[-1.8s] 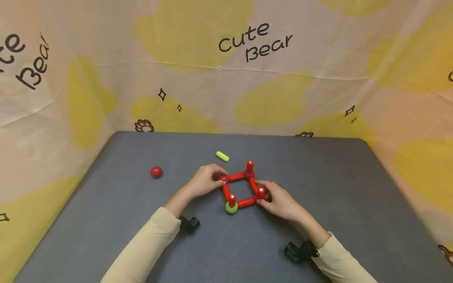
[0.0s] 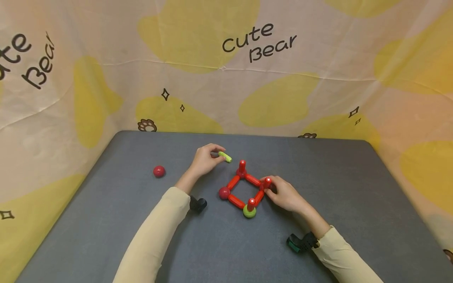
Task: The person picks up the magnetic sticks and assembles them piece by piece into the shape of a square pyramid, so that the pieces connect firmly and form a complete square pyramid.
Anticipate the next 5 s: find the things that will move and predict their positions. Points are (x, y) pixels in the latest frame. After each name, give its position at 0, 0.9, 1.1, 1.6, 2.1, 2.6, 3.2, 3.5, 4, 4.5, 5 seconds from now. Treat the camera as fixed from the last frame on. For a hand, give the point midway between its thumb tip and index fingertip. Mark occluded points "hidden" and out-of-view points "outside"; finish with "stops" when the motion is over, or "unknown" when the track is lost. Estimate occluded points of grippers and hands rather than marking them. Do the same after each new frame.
lime green magnetic stick: (225, 156) (225, 156) (225, 157) (224, 155) (223, 158) (224, 168) (226, 184) (226, 185) (226, 185) (226, 191) (230, 193)
left hand: (222, 155) (224, 156) (224, 156) (222, 155) (221, 159) (222, 171) (224, 186) (225, 188) (223, 192) (223, 199) (226, 202)

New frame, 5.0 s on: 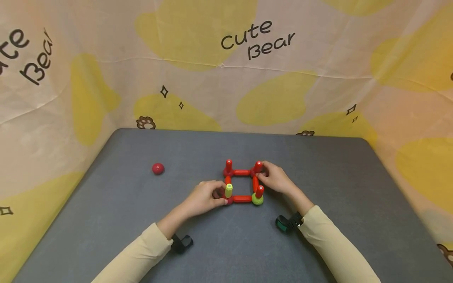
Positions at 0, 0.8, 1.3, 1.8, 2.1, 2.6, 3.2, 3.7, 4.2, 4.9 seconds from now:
lime green magnetic stick: (229, 190) (229, 189) (229, 188) (230, 187) (232, 185) stops
left hand: (225, 198) (224, 193) (227, 191) (229, 189) (230, 187) (233, 185) (234, 185) (231, 182) (223, 162) (232, 165)
right hand: (255, 172) (262, 173) (257, 191) (253, 192) (252, 190) (248, 187) (247, 187) (249, 184) (260, 167) (252, 168)

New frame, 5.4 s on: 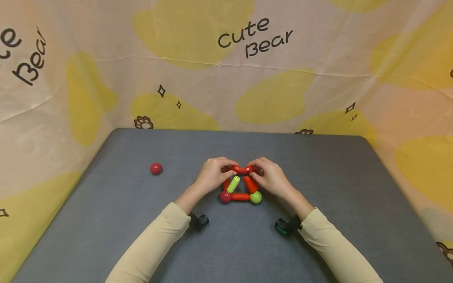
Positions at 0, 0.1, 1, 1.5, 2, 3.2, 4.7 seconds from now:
red magnetic ball: (156, 168) (156, 168) (156, 168) (156, 168) (156, 168) (158, 168) (214, 163)
left hand: (234, 169) (234, 170) (235, 171) (231, 172) (211, 169) (155, 164) (214, 164)
right hand: (247, 171) (246, 172) (244, 173) (250, 169) (256, 172) (253, 174) (253, 175)

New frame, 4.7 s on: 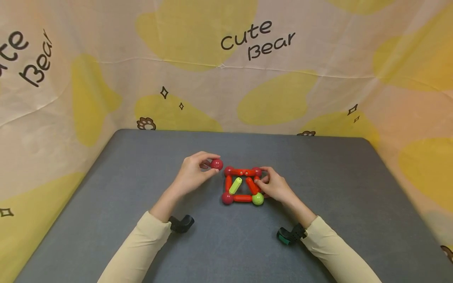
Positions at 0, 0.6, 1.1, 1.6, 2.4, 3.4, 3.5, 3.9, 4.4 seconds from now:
red magnetic ball: (217, 164) (242, 170) (244, 172) (245, 174) (243, 174) (244, 174) (244, 174) (244, 174) hidden
left hand: (216, 165) (241, 171) (243, 173) (244, 174) (241, 175) (221, 180) (222, 182) (224, 184) unknown

